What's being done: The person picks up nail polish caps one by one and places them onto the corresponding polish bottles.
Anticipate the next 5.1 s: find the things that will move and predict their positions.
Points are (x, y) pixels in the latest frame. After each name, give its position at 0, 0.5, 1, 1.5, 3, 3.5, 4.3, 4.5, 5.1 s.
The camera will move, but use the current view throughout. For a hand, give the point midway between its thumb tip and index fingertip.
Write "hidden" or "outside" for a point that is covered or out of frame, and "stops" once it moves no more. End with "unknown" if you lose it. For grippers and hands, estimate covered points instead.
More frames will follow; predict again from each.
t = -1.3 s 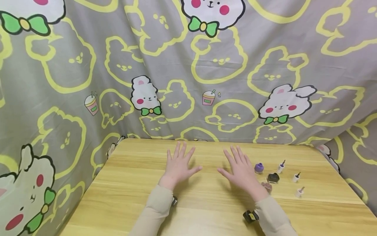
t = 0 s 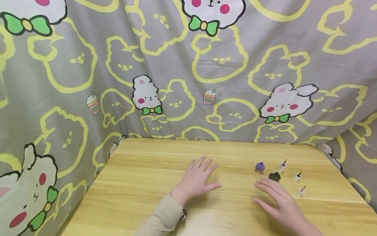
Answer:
white cap with pink brush: (301, 192) (301, 192) (301, 192) (301, 192) (301, 192) (301, 193) (300, 194) (300, 193) (289, 192)
left hand: (220, 175) (232, 181) (246, 180) (255, 179) (268, 189) (271, 191) (272, 191) (270, 190) (262, 187)
right hand: (257, 194) (270, 197) (293, 188) (313, 183) (303, 192) (300, 193) (300, 193) (301, 192) (289, 191)

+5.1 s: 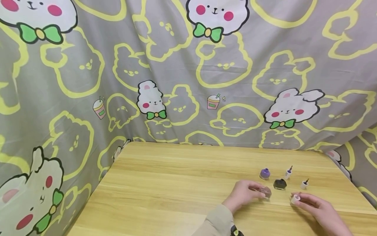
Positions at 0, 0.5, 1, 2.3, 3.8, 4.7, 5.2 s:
dusty pink nail polish bottle: (266, 193) (254, 188) (243, 186) (220, 174) (225, 177) (227, 181) (229, 181)
white cap with pink brush: (295, 199) (281, 195) (269, 190) (240, 170) (240, 175) (237, 180) (236, 177)
left hand: (268, 193) (256, 189) (245, 187) (222, 174) (227, 179) (232, 184) (232, 183)
right hand: (296, 199) (281, 196) (269, 191) (239, 171) (239, 178) (237, 183) (236, 178)

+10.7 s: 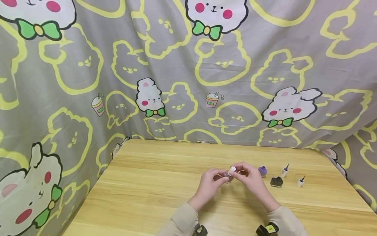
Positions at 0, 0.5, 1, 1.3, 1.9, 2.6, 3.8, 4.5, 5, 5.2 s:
dusty pink nail polish bottle: (228, 177) (229, 177) (229, 177) (228, 177) (226, 172) (208, 161) (200, 160) stops
white cap with pink brush: (232, 170) (232, 171) (233, 171) (233, 171) (230, 168) (211, 156) (200, 154) stops
left hand: (230, 177) (229, 176) (231, 179) (231, 179) (228, 173) (209, 162) (199, 161) (198, 161) stops
right hand: (232, 171) (232, 171) (233, 173) (233, 173) (234, 170) (265, 177) (298, 186) (309, 185) (309, 184) (306, 182)

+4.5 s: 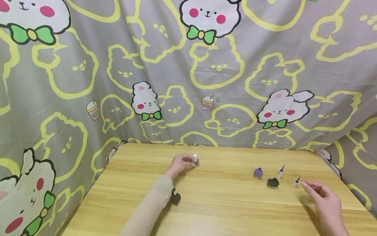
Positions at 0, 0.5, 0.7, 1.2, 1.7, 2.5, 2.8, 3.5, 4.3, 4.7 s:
left hand: (194, 163) (193, 162) (192, 162) (188, 164) (192, 166) (217, 167) (226, 169) (253, 177) (272, 184) (276, 184)
right hand: (304, 185) (304, 184) (302, 183) (298, 183) (297, 183) (296, 184) (296, 184) (302, 182) (302, 178) (300, 178)

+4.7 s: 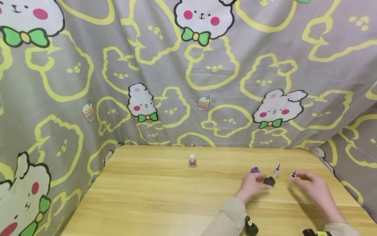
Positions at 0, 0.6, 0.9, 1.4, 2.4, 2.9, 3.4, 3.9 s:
black nail polish bottle: (269, 182) (271, 182) (270, 183) (264, 184) (250, 184) (247, 183) (249, 184) (250, 185)
white cap with black brush: (293, 177) (291, 178) (290, 178) (286, 177) (274, 179) (271, 180) (269, 182) (268, 183)
left hand: (272, 183) (274, 185) (273, 185) (266, 185) (252, 187) (249, 186) (251, 187) (252, 188)
right hand: (295, 176) (293, 177) (291, 178) (287, 179) (274, 180) (270, 181) (267, 184) (266, 185)

